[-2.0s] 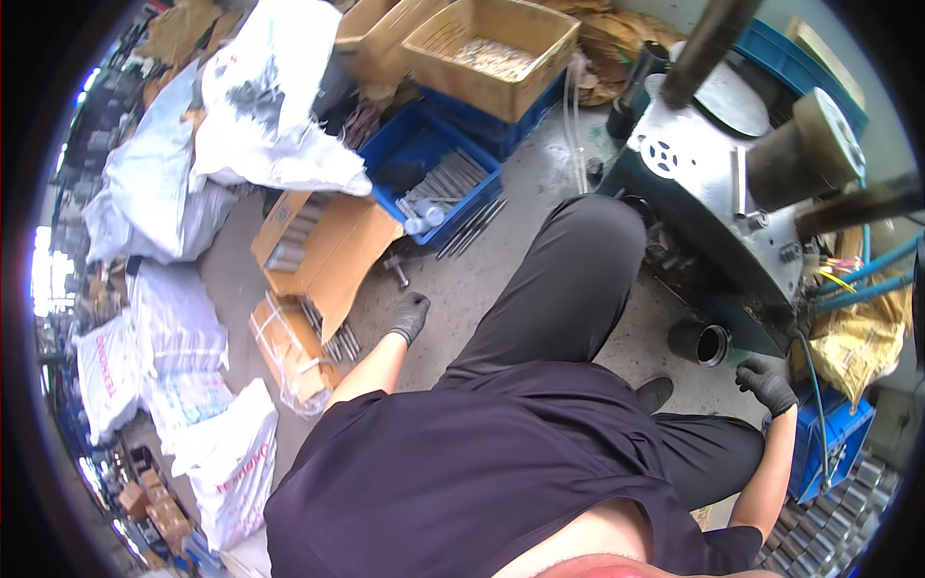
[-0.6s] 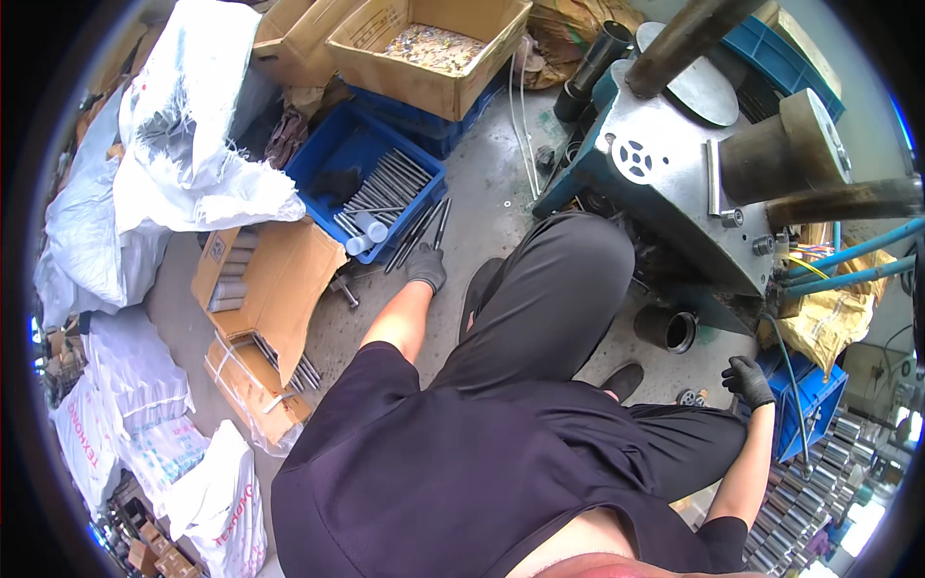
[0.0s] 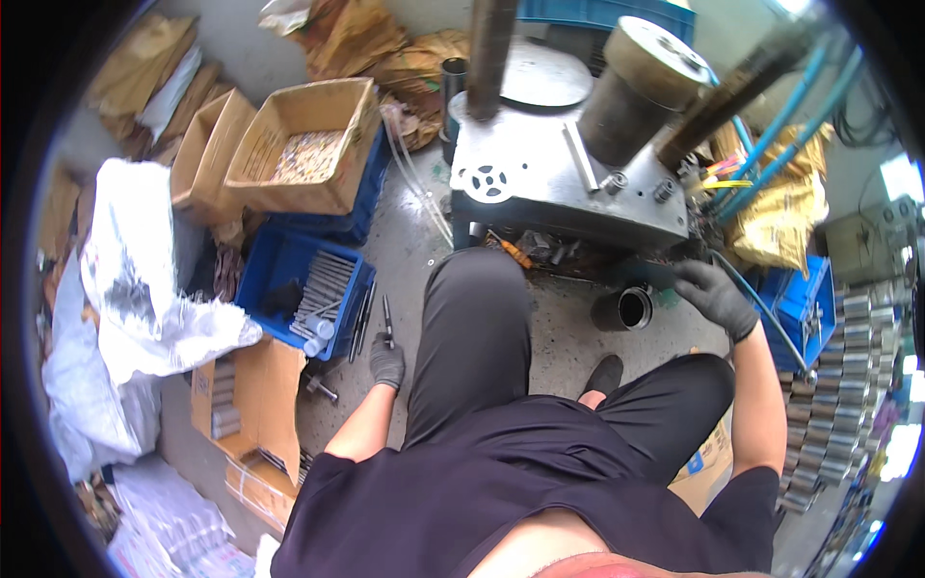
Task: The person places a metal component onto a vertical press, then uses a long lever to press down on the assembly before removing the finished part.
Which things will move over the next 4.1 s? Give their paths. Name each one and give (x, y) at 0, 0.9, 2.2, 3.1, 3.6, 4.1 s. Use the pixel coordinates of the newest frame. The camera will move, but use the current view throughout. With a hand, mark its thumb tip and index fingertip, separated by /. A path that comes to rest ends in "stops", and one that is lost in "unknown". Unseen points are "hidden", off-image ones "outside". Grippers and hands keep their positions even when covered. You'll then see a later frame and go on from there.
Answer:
dark steel shaft: (387, 321) (558, 146) (670, 220) (464, 120) (505, 139) (495, 125)
larger ball bearing: (665, 189) (661, 187) (698, 197) (450, 113) (502, 134) (491, 128)
left hand: (394, 343)/(389, 338) (541, 104)/(530, 94) (620, 233)/(620, 225) (491, 136)/(489, 128) (505, 166)/(497, 145) (514, 199)/(491, 149)
right hand: (679, 289)/(677, 274) (654, 193)/(660, 185) (711, 203)/(702, 188) (603, 260)/(601, 229) (597, 249)/(592, 222) (499, 107)/(502, 73)

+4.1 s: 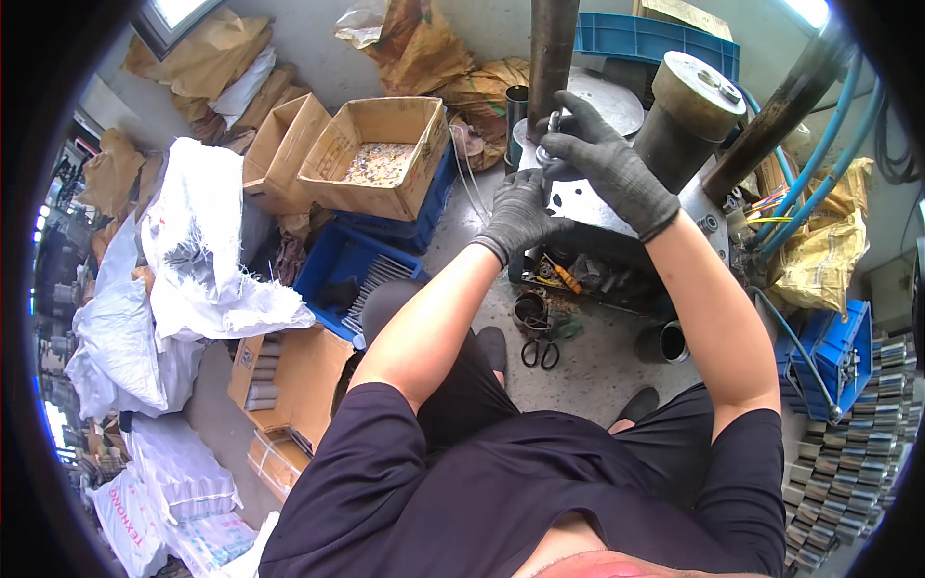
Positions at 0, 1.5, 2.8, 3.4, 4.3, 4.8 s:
dark steel shaft: (551, 150) (652, 267) (638, 275) (617, 255) (677, 39) hidden
larger ball bearing: (548, 153) hidden (631, 235) (617, 222) (671, 0) (686, 6)
round perforated metal disc: (535, 188) (670, 275) (648, 280) (628, 278) (701, 64) (698, 66)
shiny steel tube: (630, 187) (630, 187) (621, 179) (612, 145) outside outside
left hand: (566, 221)/(548, 173) (648, 295)/(667, 255) (646, 254)/(651, 267) (631, 252)/(628, 256) (690, 33)/(683, 33) (692, 42)/(684, 33)
right hand: (553, 133)/(558, 103) (699, 284)/(704, 260) (667, 361)/(665, 348) (674, 350)/(674, 352) (674, 336)/(673, 325) (674, 336)/(672, 323)

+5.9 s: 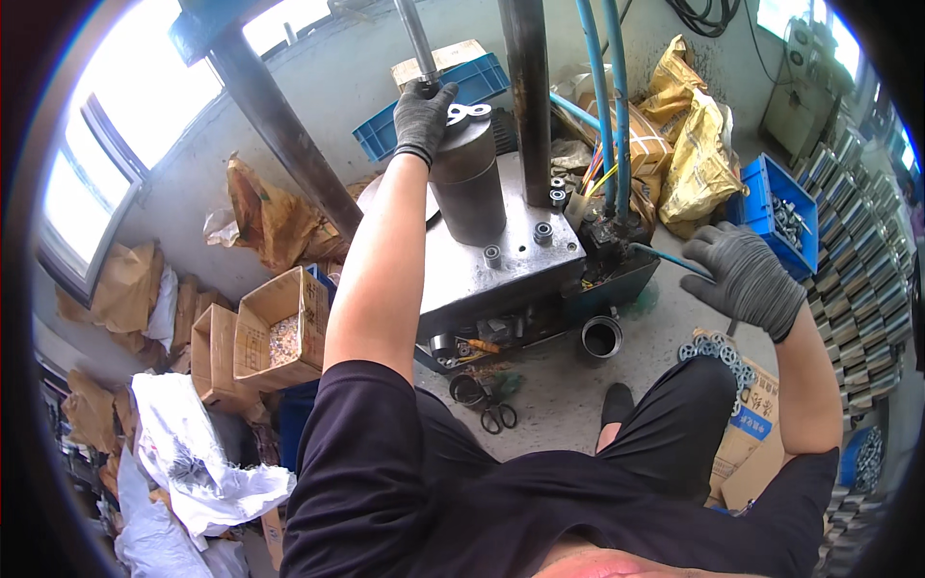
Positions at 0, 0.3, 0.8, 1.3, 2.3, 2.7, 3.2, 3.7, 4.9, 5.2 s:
long blue lever with ball knob: (684, 263) (676, 276) (675, 287) (676, 288) (675, 288) (674, 287) (688, 218) (678, 283) (678, 290) (691, 236)
left hand: (454, 87)/(437, 85) (452, 83)/(421, 63) (439, 64)/(447, 80) (433, 67)/(447, 78) (445, 73)/(431, 67) (456, 86)/(434, 68) (452, 85)/(438, 75) (442, 73)/(438, 74) (423, 79)/(424, 78) (432, 78)/(431, 75)
right hand: (686, 290)/(688, 255) (694, 347)/(694, 320) (691, 354)/(699, 349) (691, 351)/(701, 347) (697, 346)/(701, 341) (701, 343)/(701, 327) (718, 138)/(715, 128) (706, 337)/(699, 324) (695, 354)/(688, 339) (722, 180)/(725, 164)

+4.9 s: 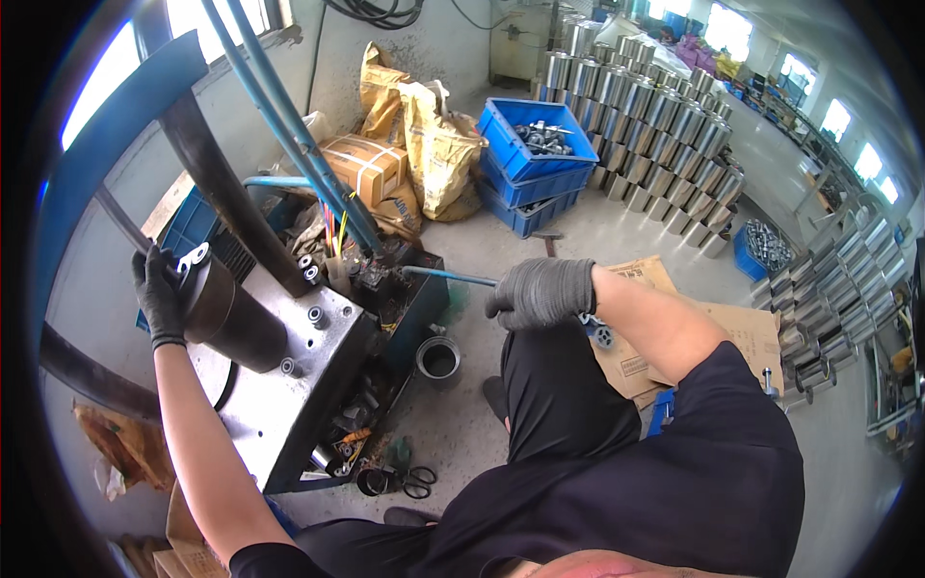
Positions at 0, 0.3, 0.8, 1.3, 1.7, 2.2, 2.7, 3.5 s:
shiny steel tube: (123, 218) (121, 213) (138, 227) (139, 225) (141, 227) (146, 234) (142, 230) (140, 229)
long blue lever with ball knob: (462, 277) (424, 233) (433, 249) (449, 281) (451, 285) (450, 285) (448, 278) (446, 279)
right hand: (507, 325)/(495, 316) (418, 164)/(413, 147) (453, 215)/(434, 189) (513, 317)/(506, 311) (519, 320)/(511, 314) (518, 320)/(513, 313) (517, 306)/(502, 300) (504, 295)/(490, 287)

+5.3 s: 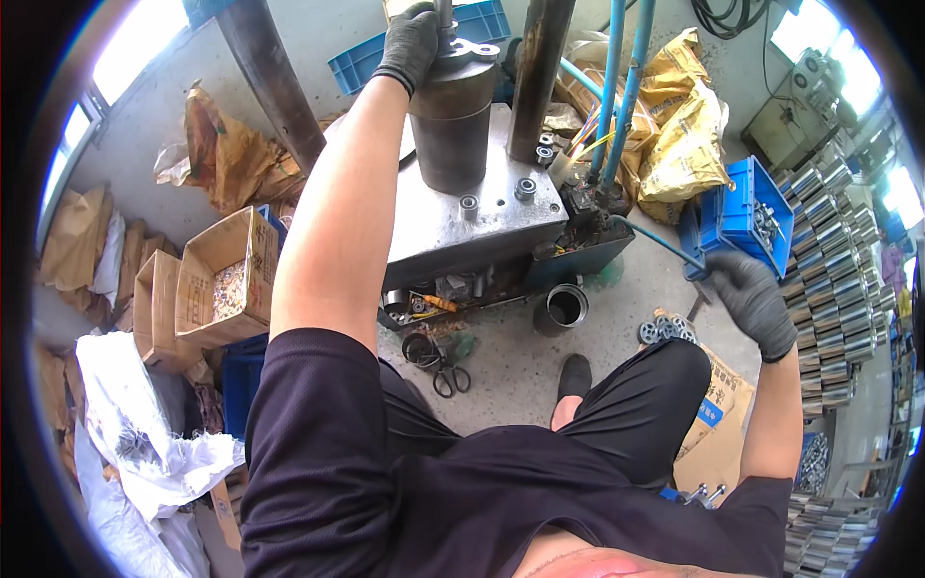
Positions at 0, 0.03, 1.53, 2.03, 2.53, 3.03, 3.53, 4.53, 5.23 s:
round perforated metal disc: (451, 49) (451, 49) (445, 53) (445, 53) (445, 53) (445, 53) (448, 51) (459, 54) (424, 26)
shiny steel tube: (444, 12) (444, 11) outside outside outside outside outside outside (314, 31)
long blue lever with ball knob: (669, 246) (673, 243) (685, 174) (674, 249) (703, 257) stops
small ball bearing: (468, 204) (468, 204) (467, 203) (483, 227) (501, 254) (521, 285) (528, 279) hidden hidden
left hand: (440, 19)/(445, 14) (440, 20)/(446, 16) (471, 203)/(459, 188) (472, 204)/(467, 199) (499, 238)/(492, 229) (513, 271)/(512, 239) (445, 12)/(422, 15) (458, 27)/(447, 22) (415, 6)/(382, 3)
right hand: (715, 276)/(710, 263) (719, 260)/(716, 245) (704, 80)/(717, 91) (710, 270)/(714, 260) (563, 284)/(563, 263) (522, 297)/(522, 275) (524, 292)/(527, 270) (485, 48)/(484, 39) (464, 55)/(473, 43)

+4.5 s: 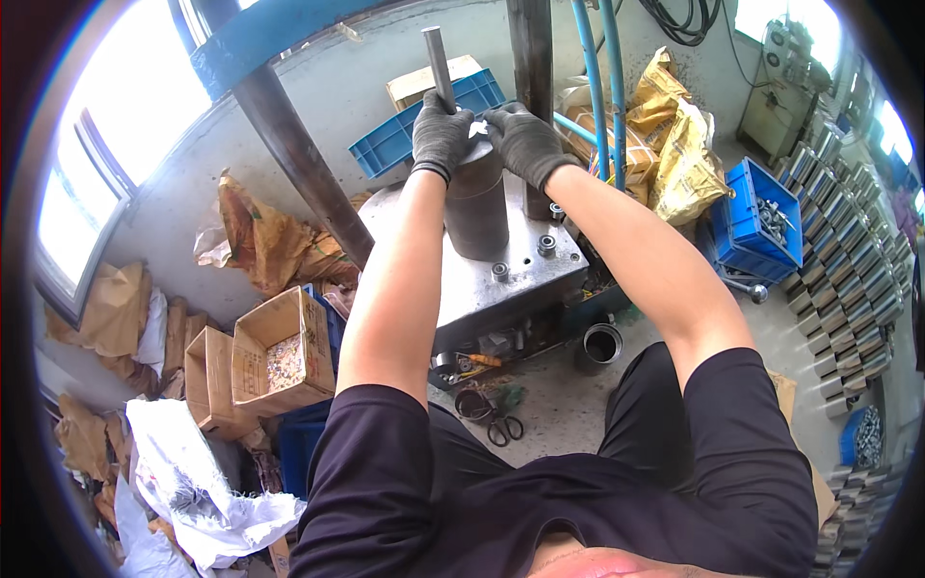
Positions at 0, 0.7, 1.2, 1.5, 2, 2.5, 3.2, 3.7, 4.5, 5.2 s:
dark steel shaft: hidden (435, 116) (439, 122) (439, 122) (441, 122) (443, 109) (449, 112) (450, 109) (463, 105) (468, 110)
round perforated metal disc: (465, 133) (432, 115) (431, 118) (431, 118) (433, 118) (443, 101) (443, 102) (445, 96) (474, 75) (473, 72)
shiny steel tube: (438, 64) (343, 134) (343, 123) (344, 123) (345, 120) (364, 73) (373, 56) (386, 46) (451, 9) (447, 16)
long blue lever with ball knob: (715, 276) (715, 276) (715, 276) (715, 276) (715, 276) (715, 276) (694, 224) (682, 198) (688, 220) (678, 264)
left hand: (460, 110)/(449, 105) (420, 98)/(391, 97) (420, 105)/(406, 107) (417, 105)/(401, 107) (421, 106)/(403, 109) (436, 88)/(420, 92) (439, 84)/(426, 84) (437, 82)/(428, 82) (470, 64)/(456, 62) (469, 68)/(454, 63)
right hand: (487, 126)/(484, 117) (471, 135)/(475, 122) (471, 136)/(479, 114) (471, 135)/(477, 116) (470, 136)/(474, 117) (564, 232)/(555, 211) (697, 149)/(699, 145) (673, 108)/(676, 104) (691, 163)/(690, 151) (704, 303)/(697, 286)

